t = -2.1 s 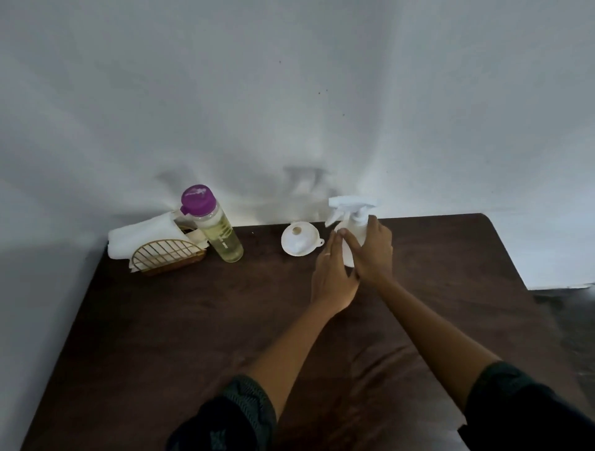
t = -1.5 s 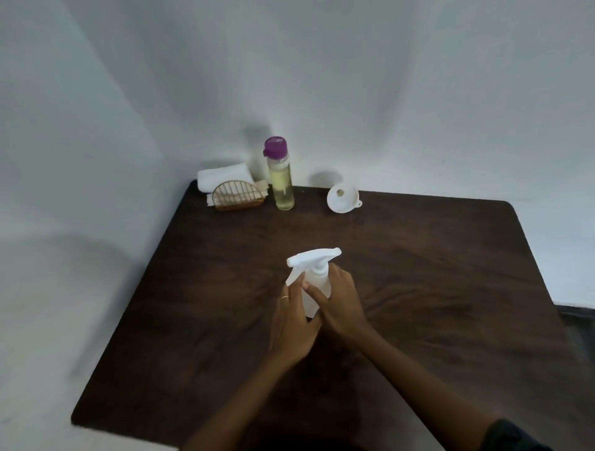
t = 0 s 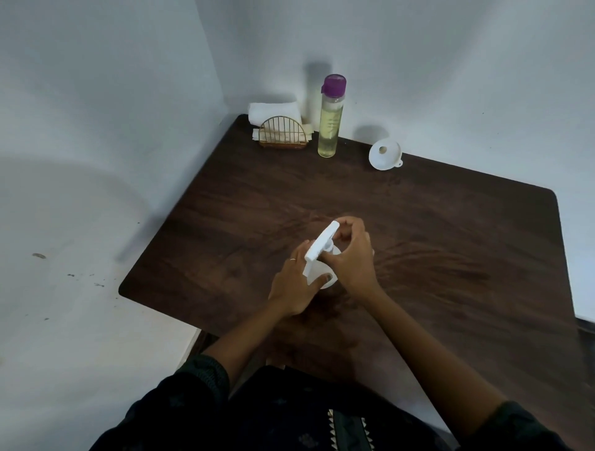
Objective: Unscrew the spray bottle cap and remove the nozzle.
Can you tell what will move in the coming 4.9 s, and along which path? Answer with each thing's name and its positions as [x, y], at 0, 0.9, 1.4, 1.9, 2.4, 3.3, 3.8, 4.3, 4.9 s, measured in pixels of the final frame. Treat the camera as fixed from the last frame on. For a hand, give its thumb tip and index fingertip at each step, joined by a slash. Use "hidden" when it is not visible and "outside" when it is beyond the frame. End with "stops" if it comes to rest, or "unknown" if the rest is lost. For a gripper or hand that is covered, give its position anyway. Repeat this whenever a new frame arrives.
white trigger nozzle with tube: [324, 242] [323, 242] [323, 242] [326, 243] [328, 199] [414, 131] [488, 162] [393, 246] [364, 260]
right hand: [313, 246]/[335, 223] [307, 250]/[326, 216] [313, 251]/[329, 234] [326, 256]/[327, 233] [327, 216]/[335, 195] [396, 145]/[415, 126] [460, 171]/[469, 182] [381, 258]/[390, 261] [362, 261]/[371, 270]

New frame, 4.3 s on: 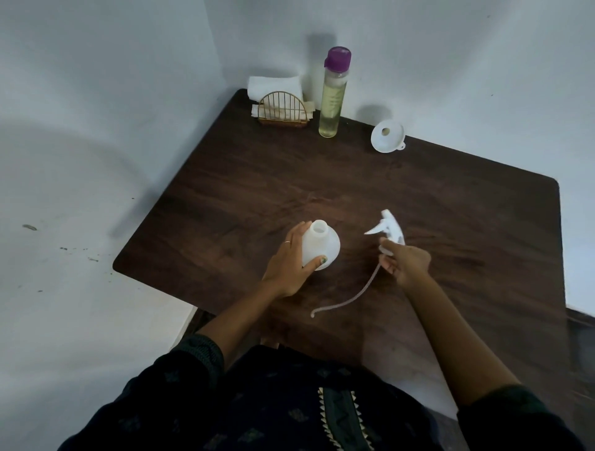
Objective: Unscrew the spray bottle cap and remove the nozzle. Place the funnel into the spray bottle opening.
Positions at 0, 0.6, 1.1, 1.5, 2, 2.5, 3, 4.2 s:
white trigger nozzle with tube: [390, 230] [361, 243] stops
white plastic funnel: [388, 137] [388, 137] [388, 137] [388, 137] [387, 132] [370, 138] [351, 180] [328, 212]
left hand: [326, 255]/[308, 222] [327, 257]/[309, 221] [288, 196]/[287, 190] [333, 151]/[329, 151] [383, 153]/[371, 127] [363, 159]/[351, 129] [338, 204]/[327, 170] [317, 232]/[309, 217]
right hand: [378, 241]/[387, 245] [358, 244]/[367, 253] [410, 232]/[403, 239] [401, 184]/[402, 183] [387, 147]/[401, 135] [380, 152]/[387, 136] [377, 184]/[373, 173] [356, 206]/[351, 199]

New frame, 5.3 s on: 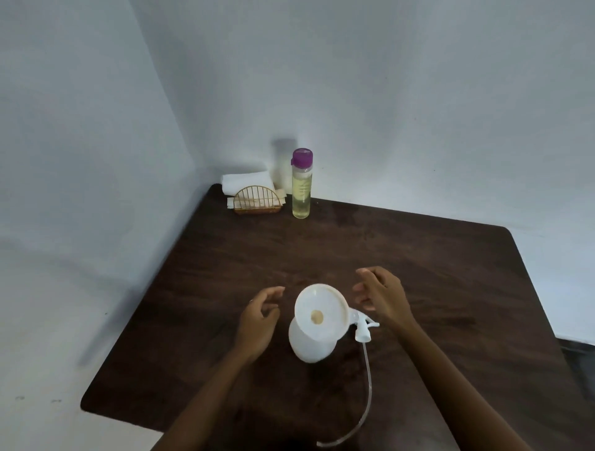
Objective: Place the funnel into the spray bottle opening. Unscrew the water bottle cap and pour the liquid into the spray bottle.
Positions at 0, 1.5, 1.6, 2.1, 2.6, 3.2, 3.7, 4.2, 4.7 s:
clear water bottle: [301, 191] [309, 203] [312, 200] [340, 172] [368, 179] [365, 195] [357, 202] [360, 212] [359, 220]
purple bottle cap: [302, 158] [312, 161] [316, 153] [353, 88] [417, 75] [429, 102] [408, 118] [400, 142] [412, 159]
left hand: [275, 308]/[284, 288] [321, 209]/[308, 199] [325, 206]/[310, 196] [360, 180]/[334, 158] [397, 186]/[371, 173] [396, 206]/[370, 186] [379, 215]/[361, 196] [387, 230]/[365, 209] [385, 236]/[365, 213]
right hand: [363, 270]/[356, 275] [298, 191]/[312, 176] [301, 187]/[316, 172] [323, 147]/[344, 125] [364, 91]/[401, 68] [406, 145]/[361, 81] [366, 147]/[351, 104] [347, 141]/[361, 126] [390, 188]/[349, 160]

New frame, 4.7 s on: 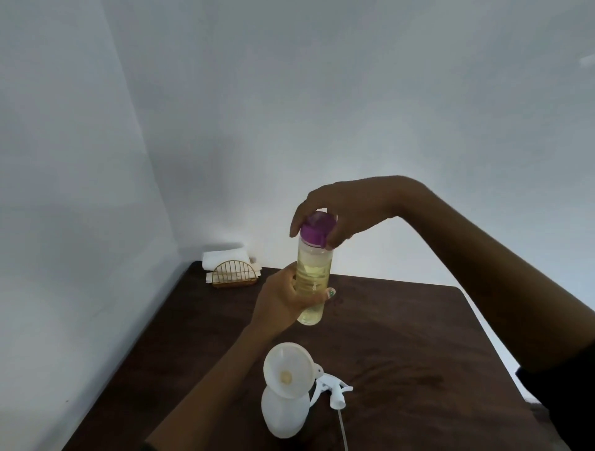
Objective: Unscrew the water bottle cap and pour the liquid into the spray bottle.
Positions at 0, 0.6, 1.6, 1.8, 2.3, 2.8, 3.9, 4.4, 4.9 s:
clear water bottle: [312, 279] [311, 280] [308, 276] [308, 276] [302, 278] [299, 282] [319, 282] [338, 320] [336, 344]
purple bottle cap: [318, 229] [314, 229] [316, 219] [326, 216] [376, 338] [377, 433] stops
left hand: [333, 290]/[317, 273] [329, 293]/[313, 276] [327, 295]/[312, 278] [324, 296]/[311, 278] [322, 299]/[308, 289] [319, 305]/[304, 296] [325, 320]/[321, 292] [267, 344]/[270, 344] [265, 356]/[271, 366]
right hand: [321, 249]/[293, 232] [315, 248]/[297, 236] [315, 239]/[299, 216] [320, 237]/[315, 211] [369, 354]/[377, 341] [363, 448]/[384, 397] [294, 298]/[302, 281] [320, 339]/[326, 315] [325, 365]/[338, 351]

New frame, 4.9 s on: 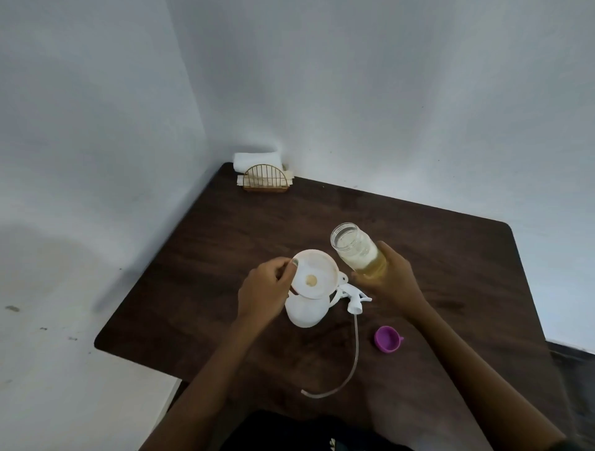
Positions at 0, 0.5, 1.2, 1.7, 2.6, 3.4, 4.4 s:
right hand: [352, 277]/[367, 266] [353, 284]/[366, 269] [351, 279]/[365, 259] [353, 278]/[364, 257] [357, 275]/[366, 252] stops

